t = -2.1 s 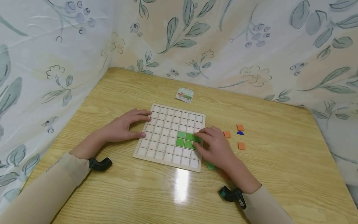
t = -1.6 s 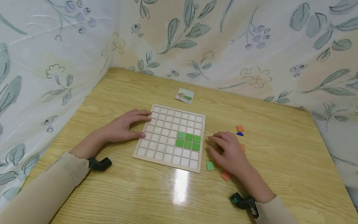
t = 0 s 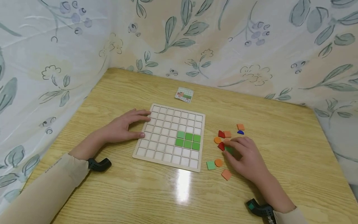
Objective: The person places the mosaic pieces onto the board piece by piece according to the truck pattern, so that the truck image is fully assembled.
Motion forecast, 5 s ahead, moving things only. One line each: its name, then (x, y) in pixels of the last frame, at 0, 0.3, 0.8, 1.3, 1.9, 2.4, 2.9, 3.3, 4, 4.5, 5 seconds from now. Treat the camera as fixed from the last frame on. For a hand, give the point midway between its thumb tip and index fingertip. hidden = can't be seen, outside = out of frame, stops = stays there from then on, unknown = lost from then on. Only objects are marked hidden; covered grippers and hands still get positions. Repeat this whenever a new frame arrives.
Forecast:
light green square tile: (229, 149) (229, 150) (229, 152) (227, 152) (227, 151) (226, 145) (221, 144) (215, 143) (198, 140) (186, 139) (181, 139)
right hand: (225, 149) (229, 153) (230, 154) (228, 155) (228, 155) (227, 148) (222, 147) (216, 146) (198, 143) (186, 141) (181, 141)

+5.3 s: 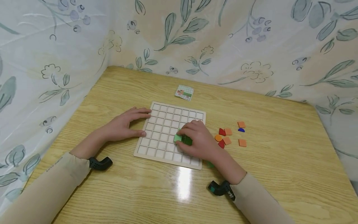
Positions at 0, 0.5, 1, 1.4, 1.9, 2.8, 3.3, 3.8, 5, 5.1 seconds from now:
light green square tile: (211, 165) (211, 165) (211, 165) (211, 165) (211, 165) (211, 165) (211, 165) (214, 162) (211, 152) (211, 150)
right hand: (178, 140) (175, 140) (173, 140) (172, 140) (175, 139) (203, 154) (212, 166) (216, 166) (214, 155) (213, 154)

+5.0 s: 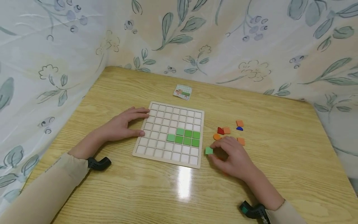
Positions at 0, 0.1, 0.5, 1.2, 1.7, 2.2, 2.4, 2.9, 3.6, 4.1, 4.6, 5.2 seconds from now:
light green square tile: (209, 151) (208, 149) (204, 143) (187, 138) (179, 133) (177, 131) (176, 131) (174, 130) stops
right hand: (212, 154) (211, 152) (206, 147) (189, 140) (181, 136) (179, 133) (178, 133) (176, 131) (174, 131) (175, 131) (175, 131) (185, 131)

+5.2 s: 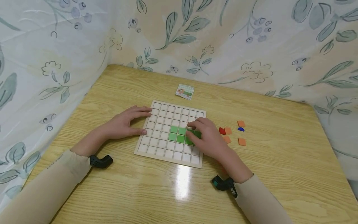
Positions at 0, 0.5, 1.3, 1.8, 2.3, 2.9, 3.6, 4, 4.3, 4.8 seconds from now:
right hand: (187, 131) (198, 132) (226, 134) (229, 139) (229, 141) (229, 140) (229, 141) (229, 141) (230, 141) (227, 137)

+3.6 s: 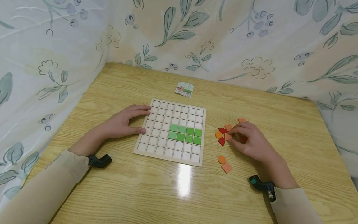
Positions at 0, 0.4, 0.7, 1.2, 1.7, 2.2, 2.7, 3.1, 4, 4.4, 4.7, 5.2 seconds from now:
orange square tile: (228, 136) (227, 137) (228, 136) (225, 133) (219, 131) (210, 125) (197, 122) (192, 123) (178, 130) (176, 131) (174, 132) (167, 133)
right hand: (230, 139) (230, 139) (230, 139) (227, 135) (221, 132) (213, 128) (198, 124) (193, 125) (178, 132) (177, 133) (174, 133) (168, 134)

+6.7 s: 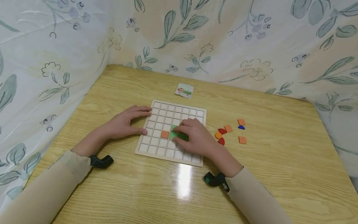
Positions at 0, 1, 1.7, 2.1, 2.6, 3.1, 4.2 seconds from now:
orange square tile: (222, 161) (222, 161) (222, 155) (223, 143) (223, 146) (223, 145) (201, 132)
orange round piece: (218, 155) (218, 155) (217, 149) (215, 143) (215, 143) (215, 143) hidden
right hand: (174, 137) (212, 143) (221, 151) (224, 142) (224, 147) (224, 148) (201, 134)

